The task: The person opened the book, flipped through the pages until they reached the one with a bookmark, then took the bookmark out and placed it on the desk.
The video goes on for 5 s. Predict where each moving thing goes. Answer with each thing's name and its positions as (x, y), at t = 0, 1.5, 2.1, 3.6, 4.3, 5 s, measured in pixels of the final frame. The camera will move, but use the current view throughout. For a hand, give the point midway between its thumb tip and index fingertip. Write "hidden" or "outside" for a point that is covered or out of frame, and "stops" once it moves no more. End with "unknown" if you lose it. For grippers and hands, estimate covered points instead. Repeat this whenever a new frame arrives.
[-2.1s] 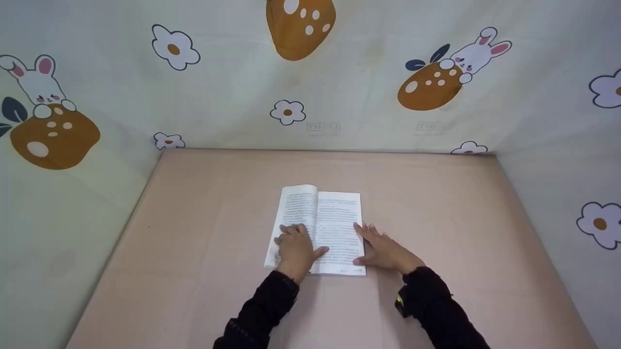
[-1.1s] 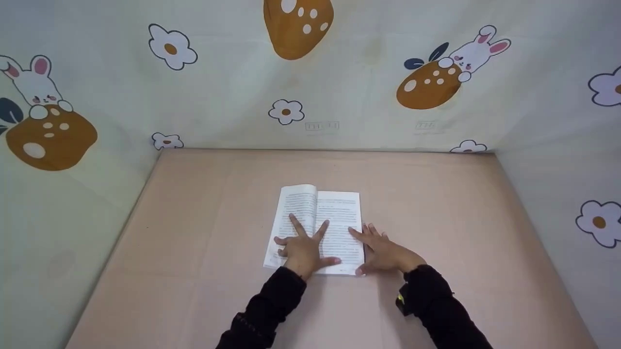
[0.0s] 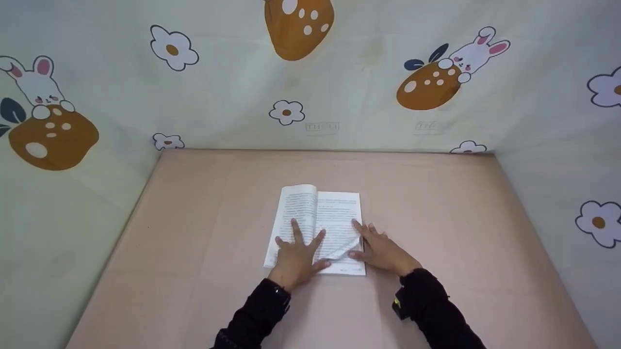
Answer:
left hand: (323, 249) (287, 253) (286, 240) (310, 239) (330, 246) (325, 254)

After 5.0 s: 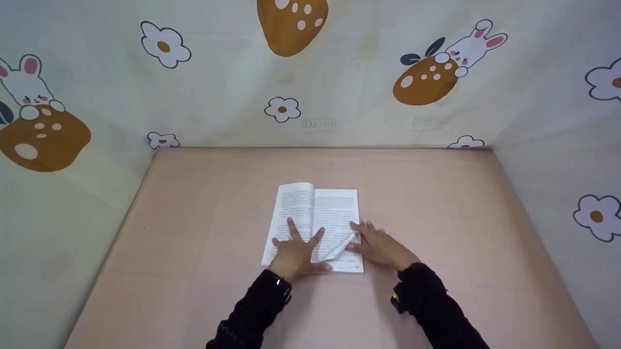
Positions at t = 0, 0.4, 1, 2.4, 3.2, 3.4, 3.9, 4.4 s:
left hand: (322, 251) (319, 243) (299, 240) (283, 244) (320, 239) (326, 242) stops

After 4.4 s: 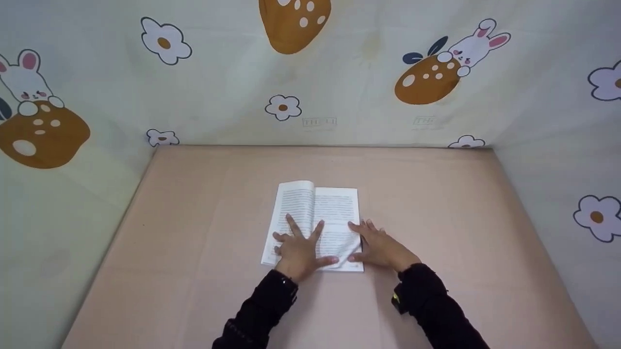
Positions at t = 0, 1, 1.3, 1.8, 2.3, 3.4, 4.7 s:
left hand: (326, 243) (315, 239) (304, 240) (284, 244) (283, 239) (314, 239) (328, 246)

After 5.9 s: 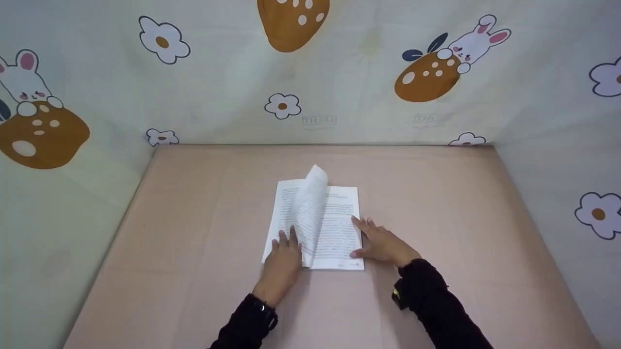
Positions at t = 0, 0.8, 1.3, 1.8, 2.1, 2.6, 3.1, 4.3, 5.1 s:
left hand: (291, 241) (284, 238) (286, 235) (318, 232) (328, 238) (328, 240) (326, 250) (307, 238) (280, 236)

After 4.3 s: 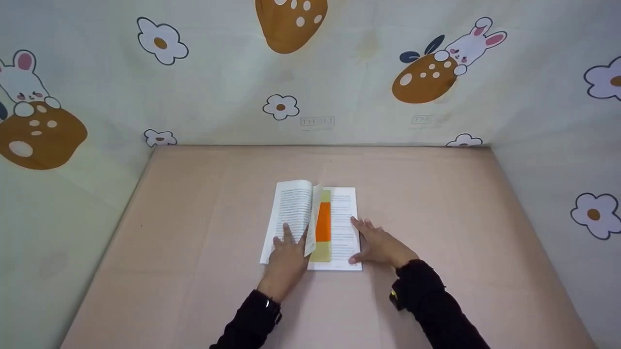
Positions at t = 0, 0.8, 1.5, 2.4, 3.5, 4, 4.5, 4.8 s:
orange and yellow bookmark: (323, 224) (323, 224) (323, 224) (320, 223) (351, 227) (375, 228) (385, 230) (385, 229)
left hand: (305, 238) (278, 237) (292, 232) (299, 238) stops
right hand: (347, 242) (348, 242) (346, 238) (320, 237) (355, 242) (379, 242) (391, 243) (391, 243)

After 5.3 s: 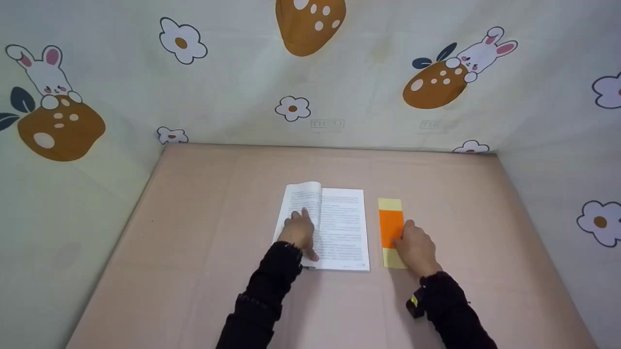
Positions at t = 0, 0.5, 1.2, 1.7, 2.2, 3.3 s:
paperback book: (320, 227) (320, 227) (322, 224) (336, 225) stops
left hand: (307, 236) (305, 235) (294, 215) (313, 208) (343, 226) (344, 246)
right hand: (393, 243) (341, 249) (339, 246) (343, 236) (345, 227) unknown

